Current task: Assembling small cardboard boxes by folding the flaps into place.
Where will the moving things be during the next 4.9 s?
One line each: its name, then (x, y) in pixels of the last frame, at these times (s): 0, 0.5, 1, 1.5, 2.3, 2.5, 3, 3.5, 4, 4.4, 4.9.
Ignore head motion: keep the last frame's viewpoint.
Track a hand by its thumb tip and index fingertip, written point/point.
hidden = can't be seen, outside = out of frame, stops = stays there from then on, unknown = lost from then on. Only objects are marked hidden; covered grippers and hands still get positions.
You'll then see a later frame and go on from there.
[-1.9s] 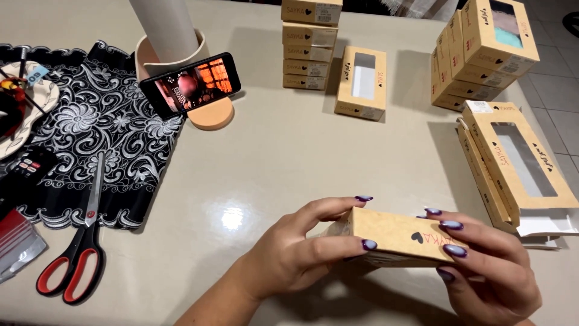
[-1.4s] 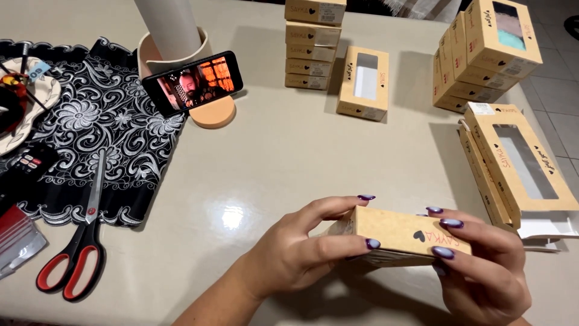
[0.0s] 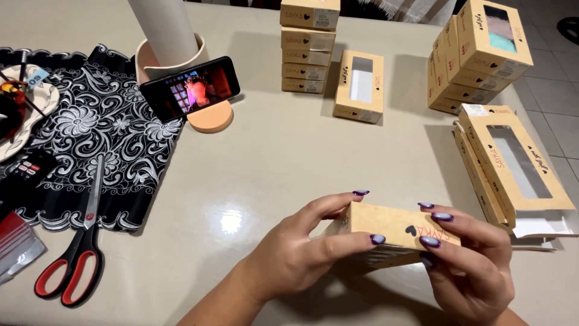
tan cardboard box with window: (398, 234) (393, 232) (339, 193) (391, 127) (368, 71) stops
tan cardboard box with window: (516, 164) (516, 164) (516, 164) (516, 164) (516, 164) (516, 164) (516, 164) (505, 147) (528, 159) (412, 224) (421, 203)
left hand: (339, 237)/(370, 242) (337, 233)/(366, 232) (297, 193)/(288, 158) (308, 195)/(306, 158) (314, 207)/(318, 185) (315, 209)/(320, 184) (315, 209)/(322, 178) (317, 215)/(324, 180) (319, 212)/(326, 174) (333, 223)/(343, 175) (339, 247)/(355, 213)
right hand: (431, 255)/(436, 241) (422, 256)/(438, 236) (370, 236)/(364, 209) (407, 187)/(395, 181) (386, 92)/(384, 96) (387, 91)/(389, 95) (391, 91)/(399, 94) (466, 152)/(512, 118) (504, 186)/(562, 139) (471, 293)/(427, 227) (401, 246)/(424, 200)

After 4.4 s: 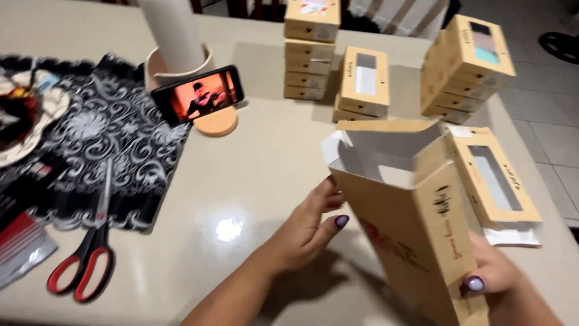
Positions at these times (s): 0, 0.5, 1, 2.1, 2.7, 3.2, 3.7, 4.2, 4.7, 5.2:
tan cardboard box with window: (412, 217) (420, 196) (422, 245) (399, 220) (400, 219) (409, 217) (397, 215) (397, 215) (394, 214) (389, 212)
left hand: (341, 216)/(348, 173) (347, 238)/(363, 204) (350, 240)/(349, 216) (345, 215)/(387, 248) (344, 215)/(379, 241) (368, 233)/(380, 245) (358, 230)/(365, 232) (370, 245)/(387, 254) (363, 235)/(382, 242) (361, 240)/(377, 237)
right hand: (466, 279)/(424, 223) (401, 241)/(421, 198) (435, 256)/(418, 232) (424, 266)/(466, 225) (451, 262)/(458, 217) (445, 257)/(468, 253) (456, 265)/(451, 258) (447, 246)/(436, 248) (433, 248)/(424, 248) (433, 261)/(427, 253)

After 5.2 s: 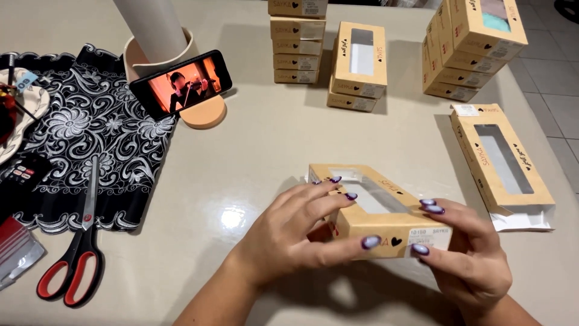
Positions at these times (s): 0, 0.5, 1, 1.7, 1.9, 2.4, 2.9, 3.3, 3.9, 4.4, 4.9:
tan cardboard box with window: (378, 208) (381, 202) (393, 179) (396, 214) (396, 217) (395, 219) (386, 211) (376, 201) (389, 195) (387, 201) (389, 223)
left hand: (348, 240)/(364, 238) (352, 243)/(357, 239) (334, 214)/(323, 172) (336, 234)/(354, 228) (332, 236)/(338, 217) (334, 242)/(342, 221) (335, 236)/(314, 197) (333, 217)/(307, 172) (353, 231)/(327, 178) (332, 226)/(324, 188) (331, 259)/(326, 200)
right hand: (430, 258)/(423, 249) (417, 210)/(403, 172) (402, 227)/(417, 182) (415, 244)/(470, 229) (413, 255)/(460, 230) (408, 247)/(475, 237) (411, 250)/(460, 213) (400, 239)/(416, 199) (409, 236)/(433, 188) (407, 236)/(442, 190) (410, 270)/(455, 210)

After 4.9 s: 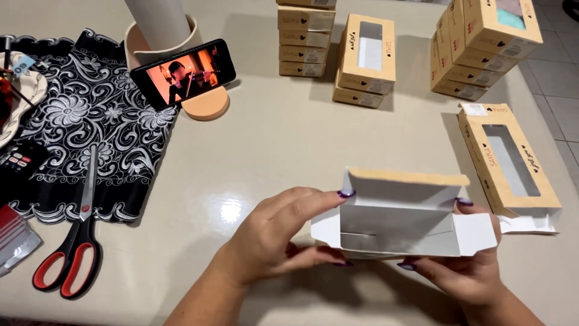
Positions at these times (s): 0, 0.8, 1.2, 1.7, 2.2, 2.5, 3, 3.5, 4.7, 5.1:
tan cardboard box with window: (398, 222) (402, 228) (403, 227) (406, 211) (407, 212) (408, 214) (410, 237) (419, 237) (420, 225) (418, 226)
left hand: (341, 257)/(338, 196) (341, 254)/(341, 205) (340, 245)/(340, 192) (339, 239)/(339, 185) (342, 235)/(362, 209) (345, 238)/(365, 216) (348, 234)/(359, 220) (354, 239)/(356, 225) (359, 252)/(381, 243) (357, 250)/(379, 241)
right hand: (415, 269)/(464, 210) (427, 268)/(444, 217) (431, 261)/(461, 209) (430, 260)/(485, 214) (428, 258)/(485, 209) (430, 261)/(462, 226) (446, 284)/(467, 272) (470, 289)/(470, 276) (455, 258)/(488, 250) (455, 258)/(486, 253)

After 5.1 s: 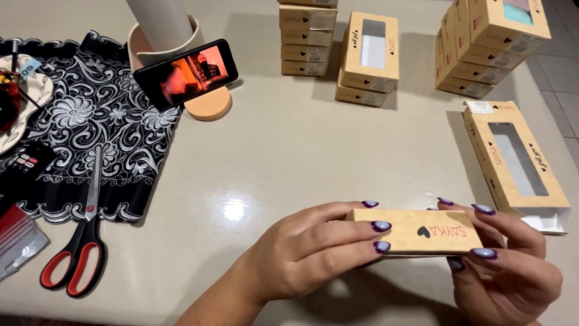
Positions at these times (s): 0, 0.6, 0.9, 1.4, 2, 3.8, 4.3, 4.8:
tan cardboard box with window: (414, 233) (419, 234) (413, 227) (344, 185) (411, 40) (394, 20) stops
tan cardboard box with window: (516, 162) (516, 162) (516, 162) (516, 162) (516, 162) (532, 154) (534, 156) (538, 159)
left hand: (355, 254)/(378, 245) (359, 255)/(379, 247) (351, 243)/(372, 226) (295, 181)/(279, 136) (312, 191)/(314, 160) (203, 65)/(221, 65) unknown
right hand: (457, 262)/(489, 257) (456, 259)/(478, 255) (436, 254)/(480, 221) (387, 232)/(373, 215) (431, 87)/(418, 98) (541, 174)/(562, 152) unknown

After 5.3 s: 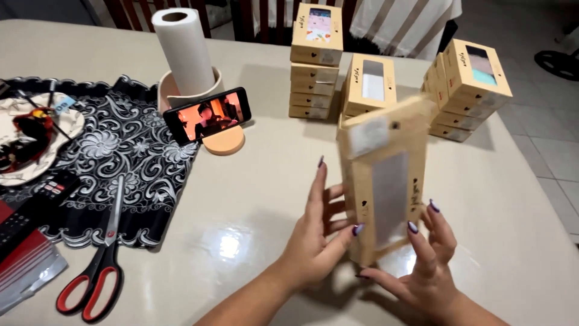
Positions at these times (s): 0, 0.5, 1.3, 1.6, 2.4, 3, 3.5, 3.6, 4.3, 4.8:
tan cardboard box with window: (387, 186) (424, 227) (420, 229) (411, 229) (395, 218) (393, 214) (408, 221) (408, 221) (389, 212) (393, 213)
left hand: (355, 229)/(322, 163) (356, 240)/(386, 241) (364, 242)/(386, 250) (362, 236)/(370, 243) (361, 239)/(389, 235) (358, 252)/(389, 268) (388, 269)/(393, 267) (375, 249)/(393, 264) (362, 253)/(378, 235) (359, 238)/(369, 239)
right hand: (365, 273)/(415, 231) (430, 256)/(437, 207) (410, 245)/(423, 221) (455, 263)/(459, 257) (404, 300)/(465, 215) (412, 265)/(462, 229) (438, 258)/(494, 258) (441, 260)/(493, 271) (419, 250)/(443, 218) (443, 252)/(451, 224)

